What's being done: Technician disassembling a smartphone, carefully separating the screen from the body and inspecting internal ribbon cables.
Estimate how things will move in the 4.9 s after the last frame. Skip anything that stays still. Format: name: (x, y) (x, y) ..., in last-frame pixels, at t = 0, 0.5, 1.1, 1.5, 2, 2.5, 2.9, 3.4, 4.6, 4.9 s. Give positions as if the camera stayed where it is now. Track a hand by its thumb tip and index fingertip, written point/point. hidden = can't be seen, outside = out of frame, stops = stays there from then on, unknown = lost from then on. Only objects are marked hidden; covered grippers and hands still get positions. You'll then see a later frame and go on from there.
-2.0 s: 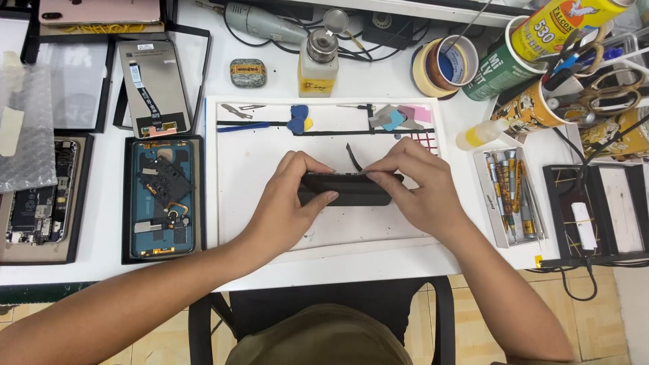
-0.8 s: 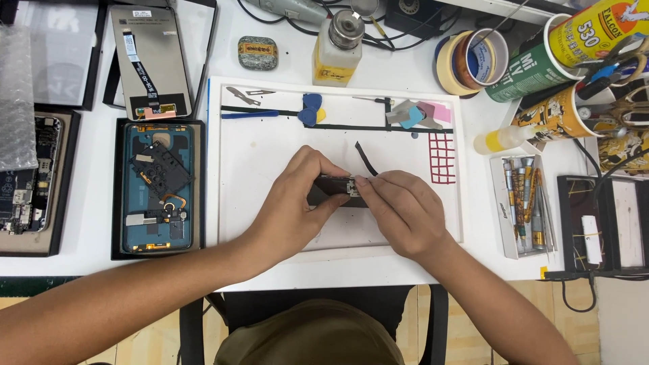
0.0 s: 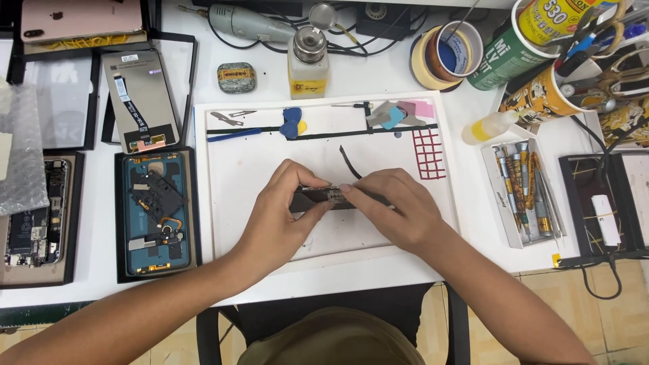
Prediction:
black smartphone with loose ribbon cable: (340, 199) (336, 198) (344, 198) (347, 202) (349, 202) (352, 200) (355, 197) (360, 195) (327, 199) (327, 198)
thin metal razor blade: (337, 196) (337, 194) (344, 197) (341, 206) (344, 206) (345, 199) (350, 198) (355, 196) (321, 194) (323, 198)
left hand: (325, 208)/(324, 191) (326, 206)/(325, 189) (329, 207)/(329, 188) (339, 209)/(349, 192) (340, 205)/(345, 197) (345, 207)/(350, 187) (349, 203)/(350, 192) (350, 202)/(353, 192) (330, 206)/(329, 192) (327, 203)/(325, 195)
right hand: (356, 197)/(342, 187) (350, 194)/(346, 193) (364, 198)/(357, 195) (362, 203)/(354, 201) (361, 200)/(355, 200) (361, 196)/(361, 192) (361, 200)/(362, 191) (407, 184)/(404, 171) (338, 201)/(324, 193) (335, 200)/(328, 195)

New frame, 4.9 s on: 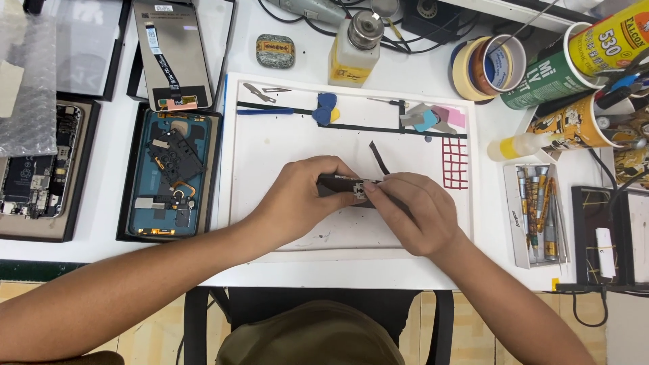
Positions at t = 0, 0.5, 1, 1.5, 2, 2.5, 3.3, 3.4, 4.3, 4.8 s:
black smartphone with loose ribbon cable: (363, 192) (365, 191) (364, 189) (366, 191) (371, 192) (374, 196) (385, 201) (388, 202) (397, 197) (403, 192)
thin metal razor blade: (360, 191) (360, 186) (359, 185) (359, 187) (360, 188) (371, 198) (383, 202) (382, 204) (387, 200) (389, 196)
left hand: (362, 196)/(360, 188) (362, 194)/(360, 186) (363, 195)/(363, 188) (359, 196)/(359, 191) (366, 195)/(361, 191) (364, 201)/(365, 194) (376, 204)/(393, 196) (381, 206)/(397, 194) (383, 200)/(395, 193) (383, 197)/(395, 190)
right hand: (372, 194)/(367, 189) (373, 191)/(369, 184) (374, 193)/(369, 183) (371, 193)/(367, 186) (371, 193)/(369, 185) (394, 200)/(385, 189) (388, 203)/(389, 200) (390, 202)/(390, 200) (394, 203)/(405, 190) (406, 201)/(415, 181)

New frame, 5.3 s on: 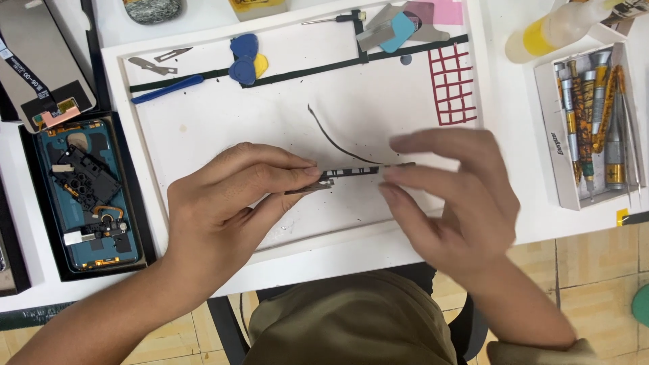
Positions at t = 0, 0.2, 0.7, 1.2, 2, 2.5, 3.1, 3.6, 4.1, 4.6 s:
black smartphone with loose ribbon cable: (337, 173) (338, 171) (342, 169) (295, 187) (282, 153) (264, 145) (275, 142) (280, 142) (282, 144) (296, 151)
thin metal razor blade: (310, 188) (311, 184) (315, 185) (293, 158) (264, 121) (259, 131) (265, 116) (267, 115) (264, 115) (271, 131)
left hand: (308, 186)/(315, 177) (311, 185)/(319, 176) (311, 188)/(319, 172) (287, 198)/(290, 189) (262, 196)/(228, 97) (217, 161)/(240, 131) (254, 185)/(223, 104) (257, 188)/(225, 131) (258, 188)/(232, 151) (269, 199)/(246, 120)
right hand: (382, 176)/(391, 170) (383, 209)/(380, 204) (374, 201)/(367, 195) (313, 179)/(295, 173) (284, 122)/(274, 114) (283, 137)/(269, 125) (282, 118)/(271, 106) (281, 112)/(269, 103) (278, 110)/(265, 103) (298, 124)/(288, 102)

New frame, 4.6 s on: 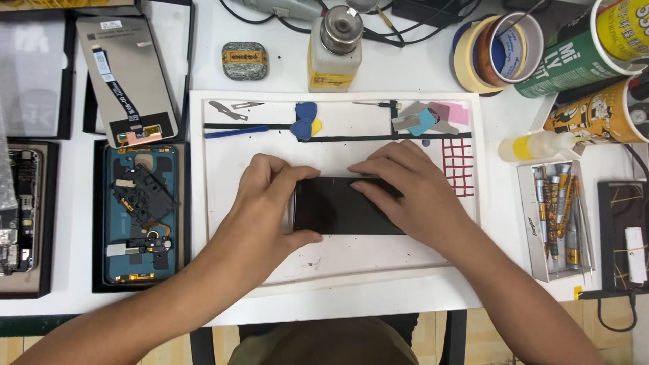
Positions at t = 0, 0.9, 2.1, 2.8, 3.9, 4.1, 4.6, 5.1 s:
black smartphone with loose ribbon cable: (352, 206) (366, 216) (368, 216) (378, 211) (371, 218) (363, 223) (352, 217) (364, 253)
thin metal razor blade: (341, 189) (365, 225) (367, 221) (371, 216) hidden hidden hidden hidden
left hand: (319, 241)/(316, 175) (346, 224)/(360, 209) (357, 218)/(365, 212) (359, 213)/(366, 209) (359, 219)/(364, 214) (350, 224)/(360, 215) (333, 225)/(339, 182) (343, 259)/(342, 191)
right hand: (357, 185)/(353, 168) (370, 211)/(369, 207) (368, 213)/(372, 216) (392, 223)/(394, 203) (377, 216)/(376, 210) (372, 215)/(372, 215) (371, 207)/(372, 201) (358, 223)/(355, 219)

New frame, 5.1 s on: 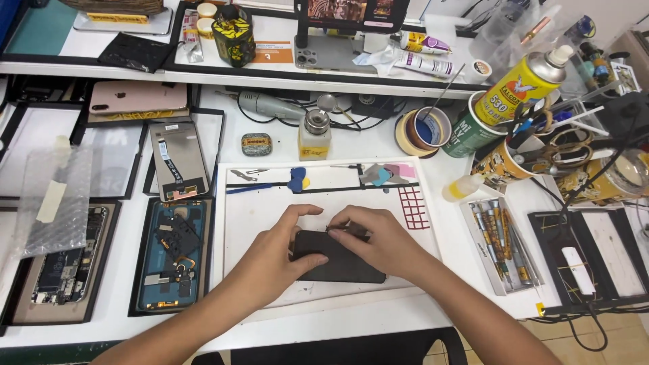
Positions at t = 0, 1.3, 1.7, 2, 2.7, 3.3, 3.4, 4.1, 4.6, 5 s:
black smartphone with loose ribbon cable: (339, 257) (337, 252) (335, 242) (332, 237) (330, 241) (331, 242) (332, 243) (332, 243) (337, 245) (343, 246)
left hand: (324, 259)/(320, 213) (321, 282)/(333, 207) (317, 270)/(322, 204) (312, 269)/(310, 203) (309, 275)/(307, 223) (311, 273)/(305, 221) (311, 274)/(305, 221) (315, 271)/(306, 222) (319, 272)/(318, 224) (321, 271)/(324, 227)
right hand: (333, 234)/(331, 233) (333, 239)/(325, 230) (352, 223)/(347, 218) (348, 223)/(343, 217) (348, 225)/(342, 219) (346, 226)/(345, 221) (346, 227)/(345, 220) (341, 227)/(341, 221) (348, 230)/(346, 225) (355, 238)/(354, 229)

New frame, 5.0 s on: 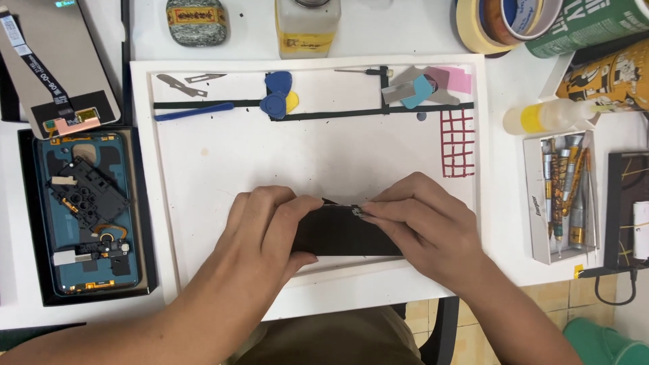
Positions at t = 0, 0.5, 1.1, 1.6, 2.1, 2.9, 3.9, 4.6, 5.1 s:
thin metal razor blade: (357, 211) (363, 212) (362, 217) (363, 220) (364, 219) (359, 231) (354, 222) (357, 225) (358, 236)
left hand: (311, 259)/(317, 202) (309, 241)/(319, 205) (313, 238)/(322, 211) (317, 235)/(323, 213) (317, 234)/(323, 211) (298, 239)/(316, 214) (298, 240)/(318, 218) (300, 249)/(322, 222) (296, 236)/(317, 217)
right hand: (367, 216)/(367, 206) (371, 217)/(371, 209) (374, 223)/(374, 215) (377, 225)/(373, 219) (376, 224)/(374, 221) (370, 225)/(368, 223) (367, 228)/(367, 223) (369, 230)/(368, 227) (366, 231)/(367, 230)

